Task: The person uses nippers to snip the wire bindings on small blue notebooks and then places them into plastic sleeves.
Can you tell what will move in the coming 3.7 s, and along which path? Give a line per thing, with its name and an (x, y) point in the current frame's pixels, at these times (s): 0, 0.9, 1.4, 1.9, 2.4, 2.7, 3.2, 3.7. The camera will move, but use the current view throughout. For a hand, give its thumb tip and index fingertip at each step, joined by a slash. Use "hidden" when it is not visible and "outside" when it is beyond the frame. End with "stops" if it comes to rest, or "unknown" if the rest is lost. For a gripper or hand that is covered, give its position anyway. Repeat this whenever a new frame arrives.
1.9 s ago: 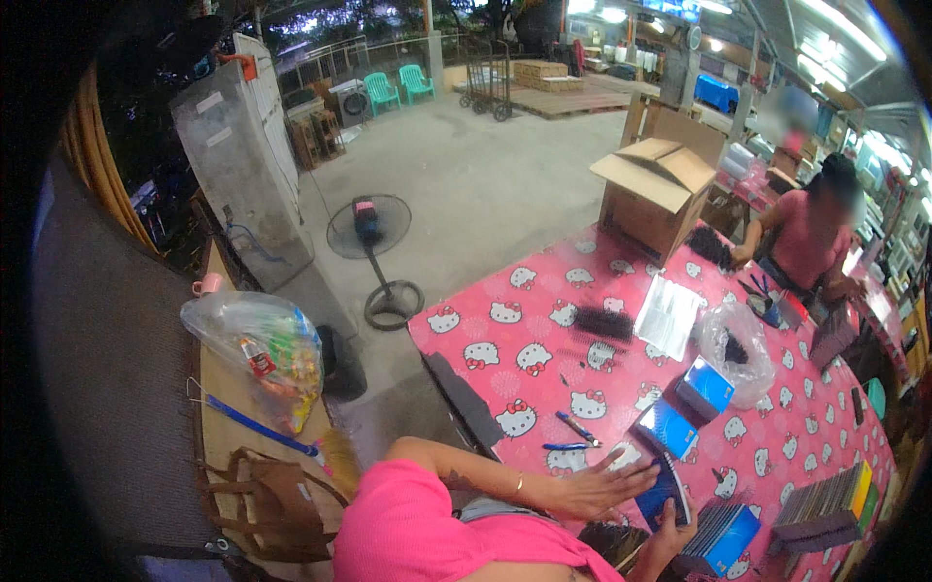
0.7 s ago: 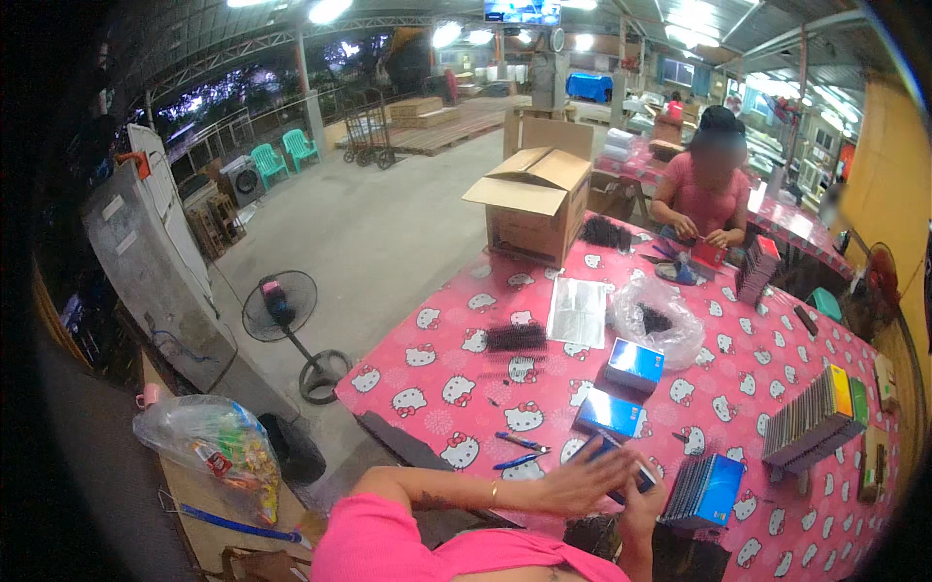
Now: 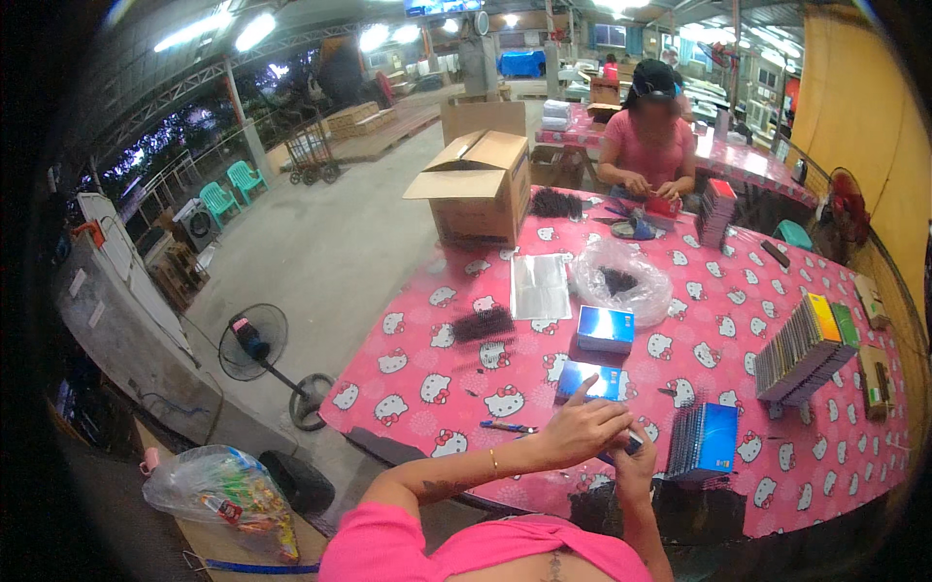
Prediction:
small blue notebook: (620, 442) (607, 449) (583, 452) (579, 454) (575, 452) (610, 460) (714, 440) (718, 438)
small blue notebook: (594, 380) (594, 380) (594, 380) (594, 380) (594, 380) (594, 380) (594, 380) (611, 421)
blue-handled nippers: (508, 445) (508, 445) (508, 445) (521, 434) (562, 452) (525, 447) hidden hidden
left hand: (623, 439)/(630, 416) (590, 449)/(601, 434) (573, 447)/(578, 439) (518, 448)/(519, 432) (551, 459)/(556, 457) (523, 461)/(531, 445) (563, 421)/(569, 402) (581, 424)/(595, 413)
right hand: (609, 442)/(619, 419) (608, 452)/(614, 430) (586, 454)/(591, 447) (585, 452)/(590, 444) (585, 453)/(589, 446) (632, 456)/(635, 442) (738, 436)/(746, 429) (635, 451)/(650, 431)

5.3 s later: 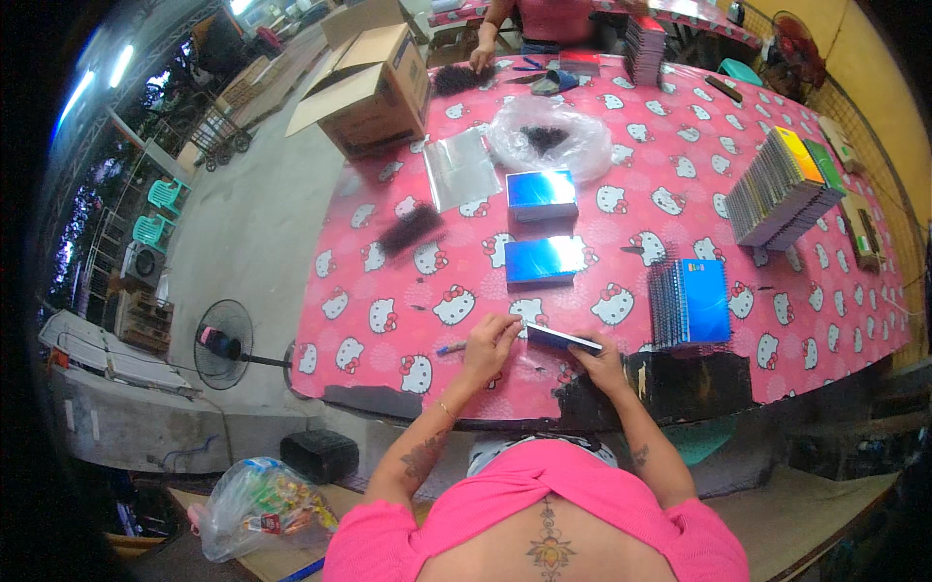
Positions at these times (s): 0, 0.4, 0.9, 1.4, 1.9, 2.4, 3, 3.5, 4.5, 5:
small blue notebook: (562, 339) (568, 340) (569, 339) (595, 334) (599, 340) (582, 337) (578, 326) (541, 304) (543, 328) (548, 327)
left hand: (519, 327)/(519, 317) (532, 334)/(538, 321) (543, 331)/(541, 317) (572, 364)/(565, 317) (577, 358)/(570, 306) (586, 324)/(568, 264) (576, 327)/(575, 295) (600, 346)/(590, 282) (537, 332)/(539, 315) (532, 326)/(535, 317)
right hand: (572, 349)/(571, 337) (573, 348)/(573, 336) (577, 345)/(578, 331) (598, 338)/(602, 322) (590, 345)/(595, 329) (574, 340)/(576, 323) (570, 327)/(569, 313) (573, 324)/(573, 306) (559, 334)/(559, 324) (546, 345)/(552, 314)

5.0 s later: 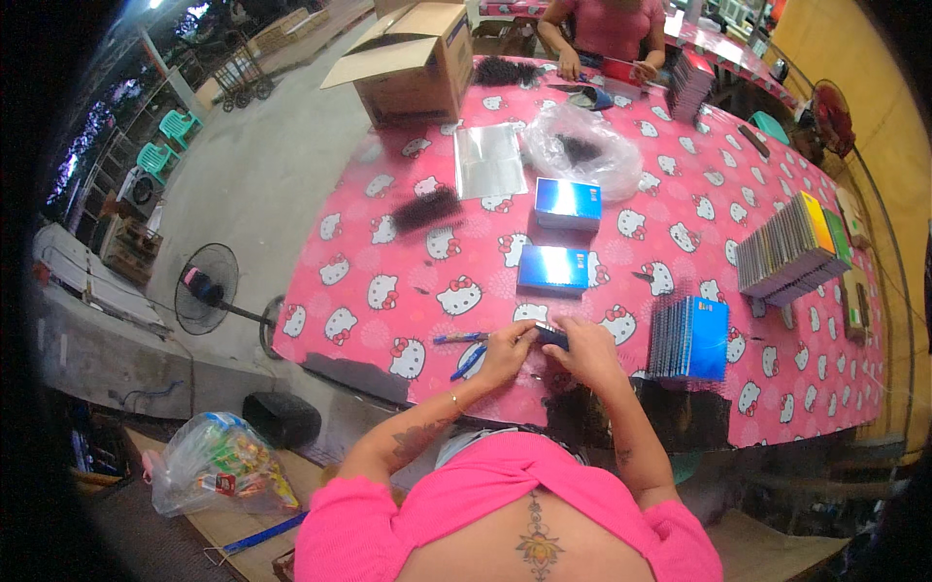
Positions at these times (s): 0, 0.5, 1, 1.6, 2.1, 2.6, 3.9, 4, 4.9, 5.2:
small blue notebook: (550, 336) (552, 332) (552, 330) (552, 327) (555, 326) (614, 347) (705, 332) (709, 339) stops
small blue notebook: (555, 266) (555, 266) (555, 266) (555, 266) (555, 266) (555, 266) (555, 266) (555, 266) (570, 348) (568, 348)
blue-handled nippers: (469, 362) (469, 362) (482, 346) (535, 356) (531, 333) hidden (477, 357) stops
left hand: (534, 332)/(538, 324) (540, 330)/(543, 320) (494, 348)/(491, 325) (521, 339)/(531, 349) (533, 346)/(532, 331) (561, 353)/(572, 324) (548, 297)/(559, 280) (538, 297)/(552, 282) (459, 244)/(455, 237) (463, 249)/(460, 242)
right hand: (546, 353)/(557, 324) (548, 346)/(555, 325) (553, 330)/(560, 322) (554, 328)/(559, 316) (556, 330)/(561, 318) (633, 364)/(642, 339) (681, 350)/(710, 329) (645, 352)/(670, 324) (575, 358)/(578, 346) (575, 357)/(576, 343)

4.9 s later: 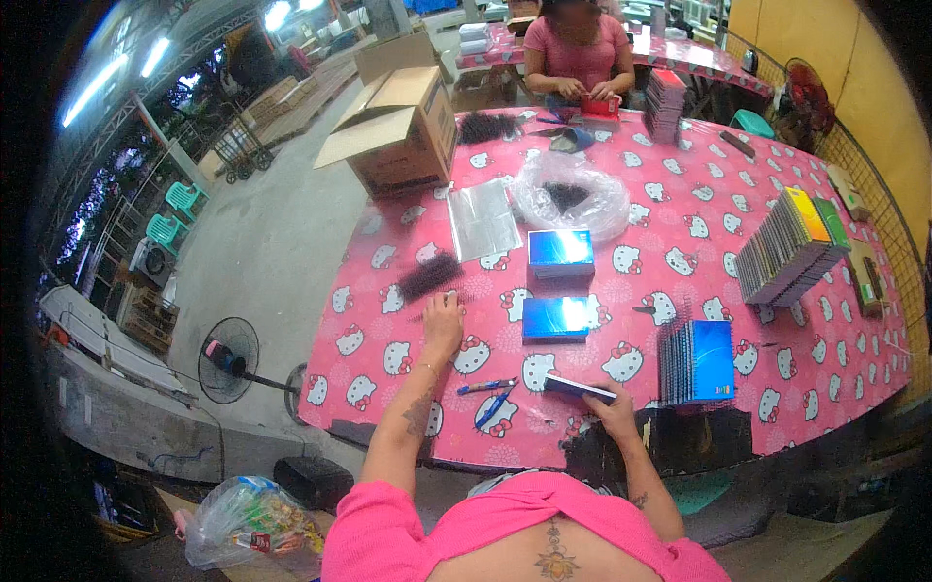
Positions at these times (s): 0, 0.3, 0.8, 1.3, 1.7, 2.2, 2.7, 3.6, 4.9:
small blue notebook: (580, 390) (578, 390) (578, 388) (578, 385) (576, 387) (579, 393) (578, 409) (582, 428) (570, 424)
black wire coil: (441, 301) (440, 315) (514, 372) (520, 370) (520, 365) hidden hidden hidden hidden
left hand: (461, 307)/(456, 300) (465, 311)/(461, 304) (526, 369)/(527, 361) (533, 372)/(533, 367) (534, 366)/(534, 362) (547, 385)/(550, 372) (555, 398)/(556, 384) (565, 408)/(562, 396) (560, 425)/(558, 411)
right hand: (586, 398)/(587, 387) (585, 398)/(585, 384) (585, 396)/(585, 383) (586, 393)/(585, 382) (585, 394)/(584, 382) (588, 399)/(589, 390) (586, 411)/(586, 398) (595, 427)/(596, 418) (566, 420)/(569, 410)

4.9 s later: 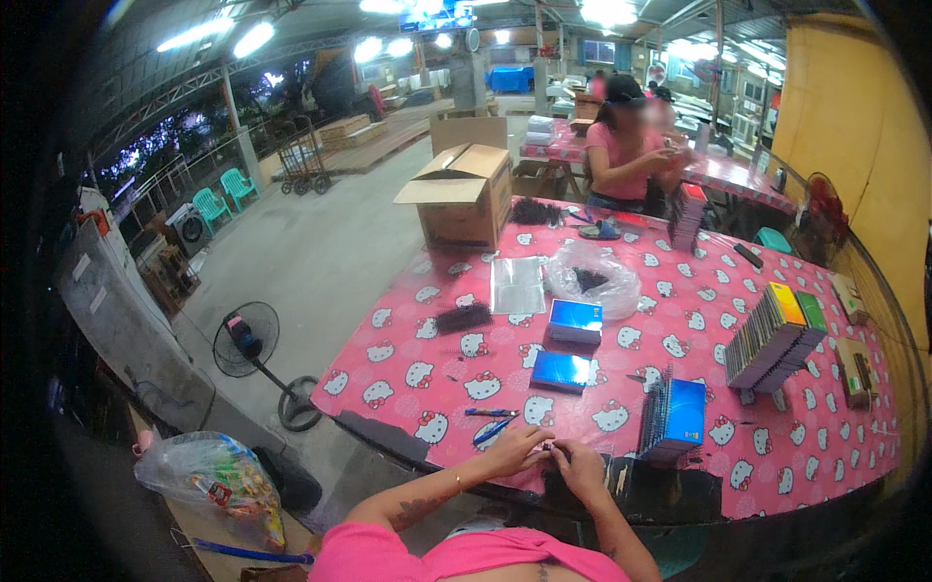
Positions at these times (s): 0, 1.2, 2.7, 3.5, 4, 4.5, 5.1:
small blue notebook: (556, 454) (578, 458) (538, 437) (507, 417) (513, 411) (525, 403) (523, 396)
black wire coil: hidden hidden (455, 384) (434, 358) (443, 352) (478, 356) (485, 357)
left hand: (547, 453)/(549, 440) (560, 450)/(560, 441) (524, 423)/(523, 412) (490, 395)/(488, 387) (498, 402)/(499, 367) (517, 418)/(509, 365) (535, 423)/(526, 367)
right hand: (554, 450)/(557, 444) (593, 461)/(604, 435) (554, 446)/(552, 434) (524, 424)/(524, 410) (522, 418)/(521, 408) (530, 408)/(534, 398) (529, 410)/(531, 399)

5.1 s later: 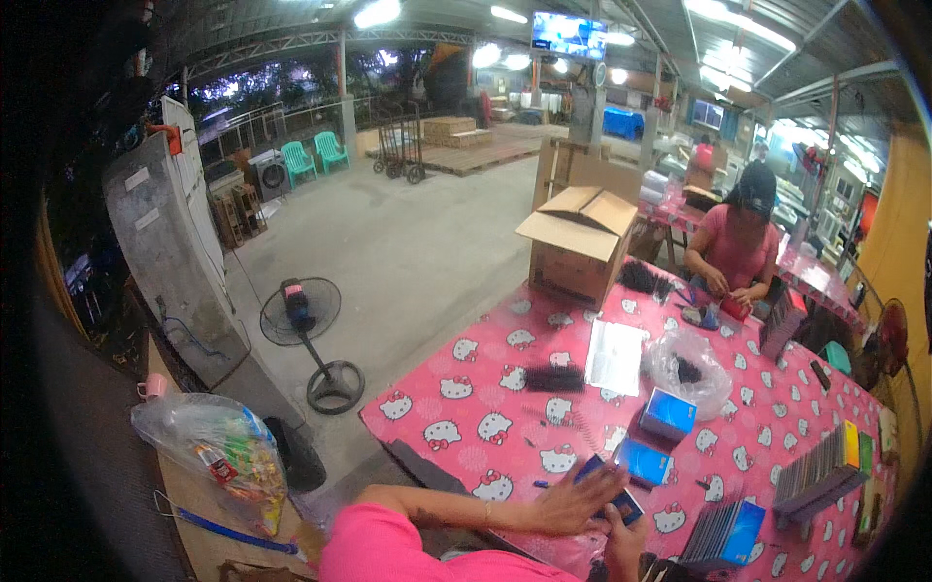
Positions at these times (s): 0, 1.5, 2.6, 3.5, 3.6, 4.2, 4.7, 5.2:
small blue notebook: (612, 492) (624, 506) (628, 512) (630, 486) (632, 479) (622, 515) (612, 514) (611, 514)
left hand: (614, 521)/(629, 467) (616, 505)/(623, 492) (619, 514)/(629, 495) unknown
right hand: (612, 506)/(616, 494) (625, 511)/(634, 494) (623, 519)/(628, 506) (649, 508)/(674, 487) (649, 510)/(675, 491) (629, 518)/(637, 509) (612, 521)/(619, 510) (613, 517)/(617, 511)

